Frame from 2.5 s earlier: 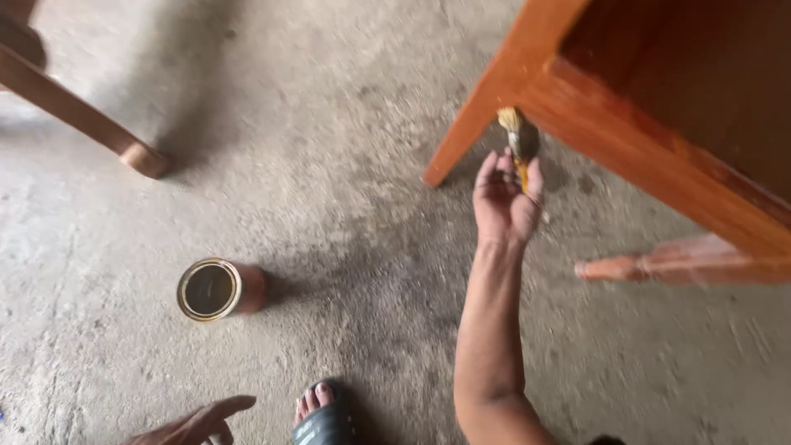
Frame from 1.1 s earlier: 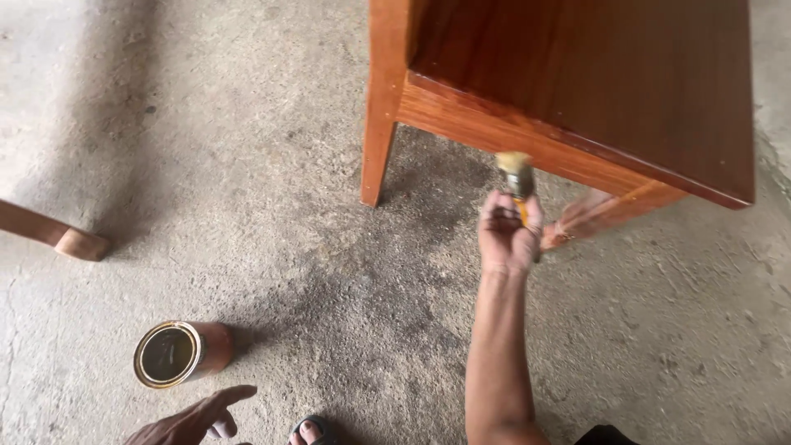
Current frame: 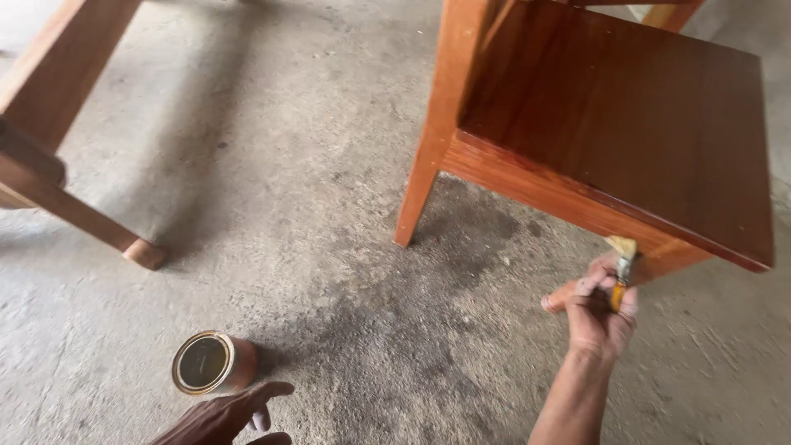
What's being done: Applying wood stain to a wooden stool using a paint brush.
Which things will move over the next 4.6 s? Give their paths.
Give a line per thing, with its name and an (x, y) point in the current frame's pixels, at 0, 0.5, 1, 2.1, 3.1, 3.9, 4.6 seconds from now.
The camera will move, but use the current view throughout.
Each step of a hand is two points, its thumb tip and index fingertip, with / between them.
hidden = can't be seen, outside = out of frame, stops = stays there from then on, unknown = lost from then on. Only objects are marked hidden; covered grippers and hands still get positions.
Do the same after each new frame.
paint brush with yellow handle: (622, 274) (520, 303) (543, 274) (566, 274) (561, 290) (561, 309) (564, 307)
left hand: (285, 434)/(294, 394) (321, 444)/(336, 386) (328, 427)/(342, 374) (311, 442)/(330, 389) outside/(325, 386) outside/(324, 389) (314, 441)/(329, 383)
right hand: (636, 280)/(622, 266) (531, 288)/(544, 280) (560, 272)/(564, 262) (566, 281)/(575, 280) (565, 297)/(573, 296) (564, 307)/(570, 309) (578, 294)/(586, 297)

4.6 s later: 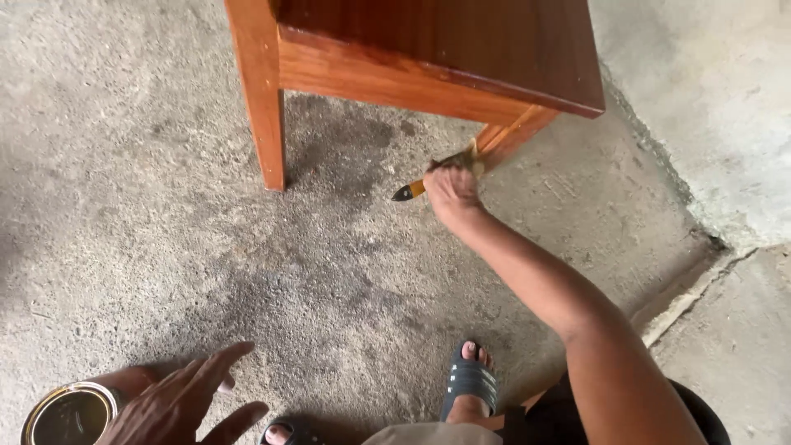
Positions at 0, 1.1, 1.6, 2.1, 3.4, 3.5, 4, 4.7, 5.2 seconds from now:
paint brush with yellow handle: (436, 177) (469, 198) (534, 209) (470, 194) (442, 186) (448, 186) (467, 166) (446, 187) (475, 184)
right hand: (445, 162)/(451, 162) (465, 197)/(468, 190) (528, 197)/(533, 185) (472, 189)/(477, 177) (441, 175)/(451, 169) (442, 174)/(452, 170) (453, 161)/(467, 156) (433, 178)/(443, 183) (475, 164)/(469, 170)

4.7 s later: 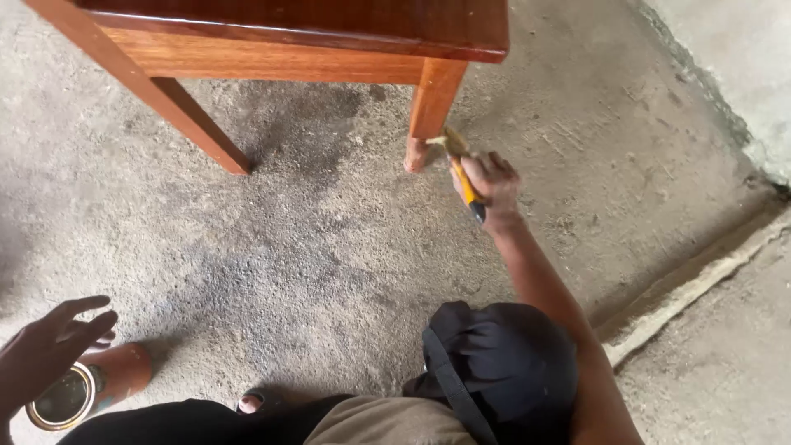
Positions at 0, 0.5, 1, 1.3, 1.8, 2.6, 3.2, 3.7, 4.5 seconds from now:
paint brush with yellow handle: (461, 176) (487, 168) (478, 163) (483, 124) (459, 175) (481, 141) (492, 128) (494, 136) (470, 87)
left hand: (110, 318)/(97, 305) (111, 325)/(94, 313) (119, 316)/(102, 304) (118, 311)/(101, 299) (119, 307)/(103, 296) (153, 298)/(140, 284) (173, 290)/(160, 276) (196, 290)/(184, 277) (186, 309)/(163, 285)
right hand: (445, 167)/(456, 172) (483, 145)/(481, 153) (476, 144)/(467, 147) (478, 112)/(468, 117) (453, 159)/(464, 160) (461, 135)/(482, 138) (467, 127)/(489, 122) (460, 140)/(477, 150) (447, 75)/(461, 88)

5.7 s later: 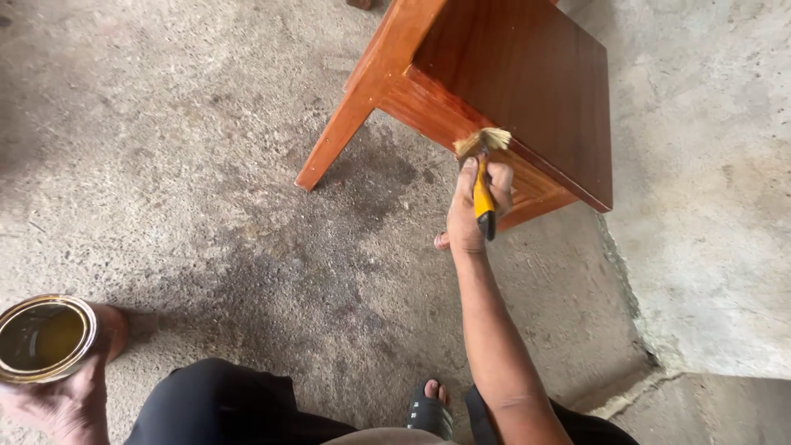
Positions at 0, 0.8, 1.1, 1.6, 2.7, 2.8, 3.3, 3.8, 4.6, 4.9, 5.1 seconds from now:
paint brush with yellow handle: (482, 182) (438, 153) (479, 196) (362, 236) (326, 323) (330, 323) (334, 324) (327, 328) (453, 267) stops
open orange can of wood stain: hidden (249, 242) (278, 243) (280, 283) (289, 335) (284, 337) (281, 344) (283, 338) (298, 328) stops
right hand: (482, 167)/(487, 176) (421, 151)/(431, 154) (473, 180)/(480, 185) (345, 229)/(349, 235) (304, 353)/(310, 347) (309, 333)/(321, 335) (322, 325)/(335, 327) (323, 322)/(330, 319) (453, 262)/(450, 259) (452, 264)/(450, 263) (458, 252)/(460, 253)

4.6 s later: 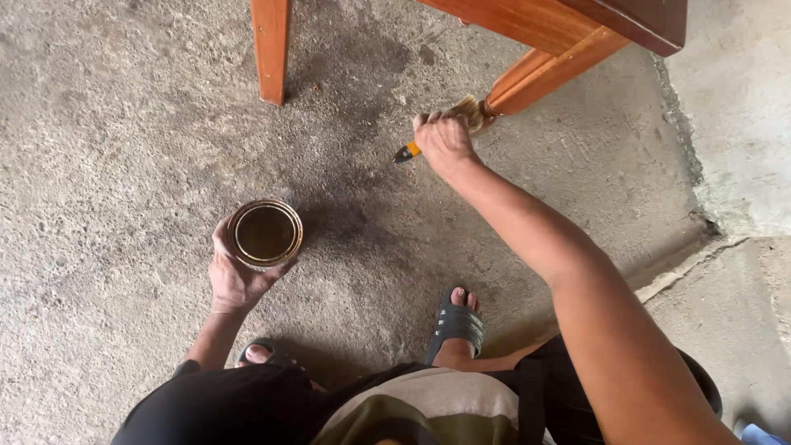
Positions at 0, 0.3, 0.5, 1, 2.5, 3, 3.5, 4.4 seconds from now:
paint brush with yellow handle: (439, 133) (439, 132) (441, 129) (428, 137) (434, 106) (429, 123) (456, 156) (431, 157)
left hand: (294, 259)/(232, 216) (287, 276)/(217, 237) (286, 313)/(248, 297) (295, 327)/(269, 305) (294, 325)/(277, 309) (291, 327)/(277, 311) (295, 328)/(281, 311) (292, 331)/(283, 319)
right hand: (439, 127)/(435, 124) (437, 129)/(436, 128) (445, 113)/(448, 114) (428, 130)/(431, 127) (433, 104)/(436, 105) (435, 127)/(438, 122) (457, 150)/(459, 148) (423, 152)/(423, 148)

